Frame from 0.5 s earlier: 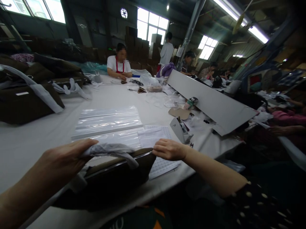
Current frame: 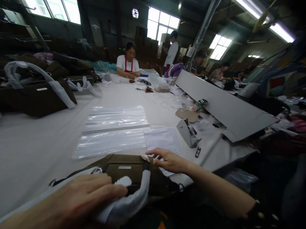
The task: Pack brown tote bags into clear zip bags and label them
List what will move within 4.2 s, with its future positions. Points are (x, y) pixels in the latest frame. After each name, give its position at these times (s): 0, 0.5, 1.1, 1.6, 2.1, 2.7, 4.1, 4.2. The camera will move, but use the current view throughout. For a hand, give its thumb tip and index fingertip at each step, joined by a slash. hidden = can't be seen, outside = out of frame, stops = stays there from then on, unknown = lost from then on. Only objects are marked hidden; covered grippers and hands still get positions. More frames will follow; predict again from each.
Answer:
brown tote bag: (122, 177) (119, 193) (120, 192) (116, 161) (112, 170) (112, 164) (112, 153) (112, 153)
clear zip bag: (112, 142) (112, 142) (112, 142) (112, 142) (112, 142) (112, 142) (111, 133) (110, 132)
right hand: (154, 164)/(147, 155) (146, 174)/(145, 172) (145, 173)/(149, 168) (136, 158)/(143, 137) unknown

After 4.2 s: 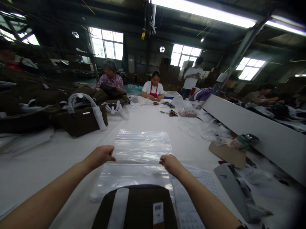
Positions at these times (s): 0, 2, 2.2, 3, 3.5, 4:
brown tote bag: (136, 209) outside outside outside outside outside
clear zip bag: (136, 173) outside outside outside outside outside
right hand: (161, 163)/(162, 165) outside unknown

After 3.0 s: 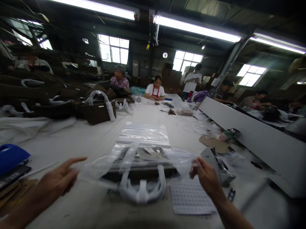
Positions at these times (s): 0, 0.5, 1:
brown tote bag: (141, 169) (136, 174) (137, 171)
clear zip bag: (140, 169) (137, 158) (138, 158)
left hand: (80, 170)/(84, 161) (86, 124)/(86, 124) (83, 145)/(89, 131)
right hand: (194, 162)/(191, 171) (190, 132)/(191, 133) (187, 156)/(182, 142)

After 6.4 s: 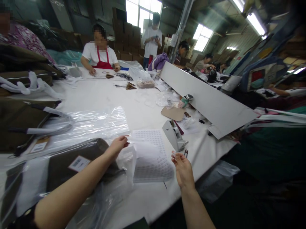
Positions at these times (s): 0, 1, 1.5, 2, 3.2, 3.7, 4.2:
brown tote bag: (57, 175) (48, 199) (50, 198) (41, 189) (31, 191) (21, 142) (52, 183)
clear zip bag: (65, 184) (44, 221) (43, 221) (38, 205) outside (13, 160) outside
right hand: (175, 154)/(174, 157) (8, 176)/(13, 178) (2, 178)/(21, 164) outside (122, 121)/(123, 125) (124, 113)/(122, 125) (112, 207)/(119, 204)

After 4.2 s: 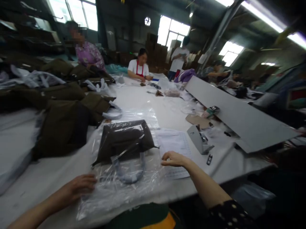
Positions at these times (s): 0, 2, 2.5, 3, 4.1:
brown tote bag: (125, 143) hidden (131, 140) (128, 144) (134, 143)
clear zip bag: (122, 165) hidden (132, 152) (131, 158) (135, 163)
right hand: (161, 166)/(163, 168) (216, 141)/(215, 140) (202, 142)/(204, 146) (122, 147)/(125, 141) (163, 178)/(156, 178)

